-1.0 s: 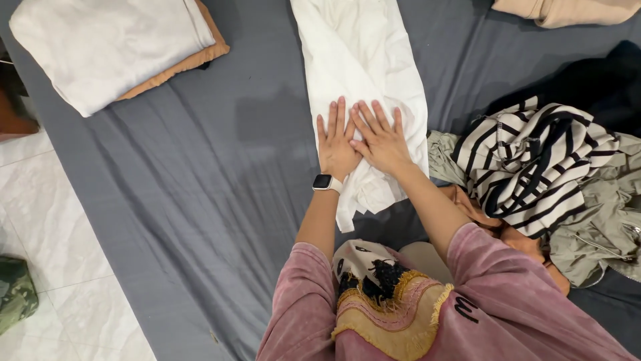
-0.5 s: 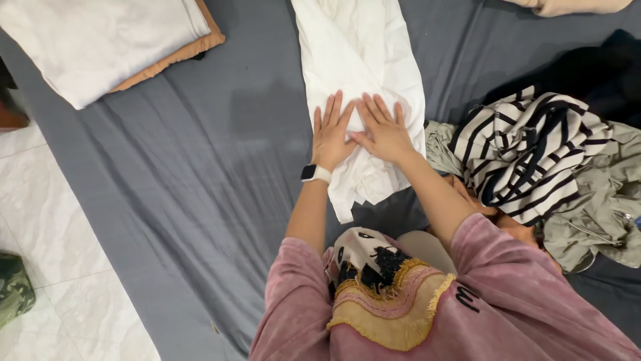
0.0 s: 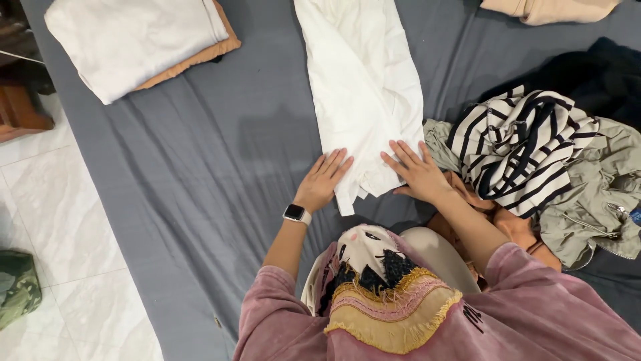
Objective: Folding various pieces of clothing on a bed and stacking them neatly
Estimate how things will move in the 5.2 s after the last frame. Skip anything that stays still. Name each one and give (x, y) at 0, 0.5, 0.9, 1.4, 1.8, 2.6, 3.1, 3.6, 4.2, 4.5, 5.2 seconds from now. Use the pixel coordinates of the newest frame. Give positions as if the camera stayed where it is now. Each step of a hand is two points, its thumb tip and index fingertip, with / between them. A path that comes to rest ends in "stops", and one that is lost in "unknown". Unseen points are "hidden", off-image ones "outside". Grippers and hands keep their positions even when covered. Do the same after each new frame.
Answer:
white collared shirt: (363, 90) (359, 75) (347, 48) (355, 60) (351, 54) (350, 66) (347, 61) (345, 50) (349, 61) (349, 53) (353, 78)
left hand: (330, 181)/(353, 158) (337, 149)/(342, 137) (324, 71)/(301, 65) (350, 78)/(337, 51) (350, 100)/(333, 66) (330, 149)/(338, 122) (328, 142)/(331, 121) (329, 56)/(315, 30) (336, 65)/(321, 37) (343, 93)/(327, 61) (331, 138)/(337, 111)
right hand: (394, 196)/(380, 153) (399, 139)/(392, 130) (370, 79)/(377, 41) (365, 85)/(369, 54) (370, 105)/(377, 67) (394, 142)/(378, 133) (404, 127)/(392, 124) (353, 76)/(359, 39) (351, 84)/(359, 55) (351, 110)/(360, 68) (385, 127)/(370, 125)

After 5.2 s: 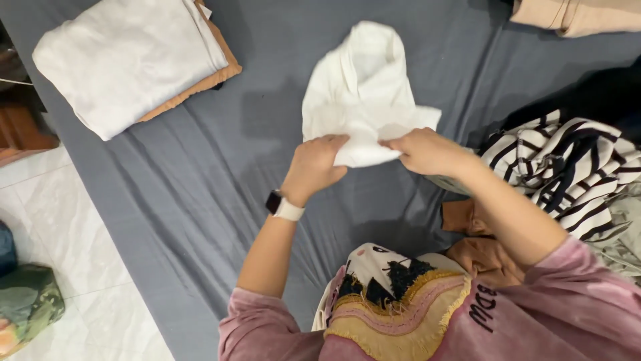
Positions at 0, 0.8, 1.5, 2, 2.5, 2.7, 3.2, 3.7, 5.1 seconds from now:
white collared shirt: (365, 100) (371, 77) (368, 86) (370, 90) (150, 79) (113, 85) (134, 79) (137, 73) (126, 62)
left hand: (342, 166)/(348, 136) (359, 86)/(346, 56) (342, 93)/(301, 84) (359, 96)/(343, 91) (142, 57)/(125, 43) (97, 66)/(83, 60) (146, 58)/(113, 44) (151, 59)/(113, 49) (330, 95)/(304, 59)
right hand: (401, 154)/(384, 149) (365, 94)/(373, 59) (358, 110)/(374, 66) (385, 129)/(381, 85) (246, 80)/(198, 45) (202, 85)/(138, 56) (192, 106)/(161, 75) (195, 108)/(159, 73) (404, 140)/(428, 95)

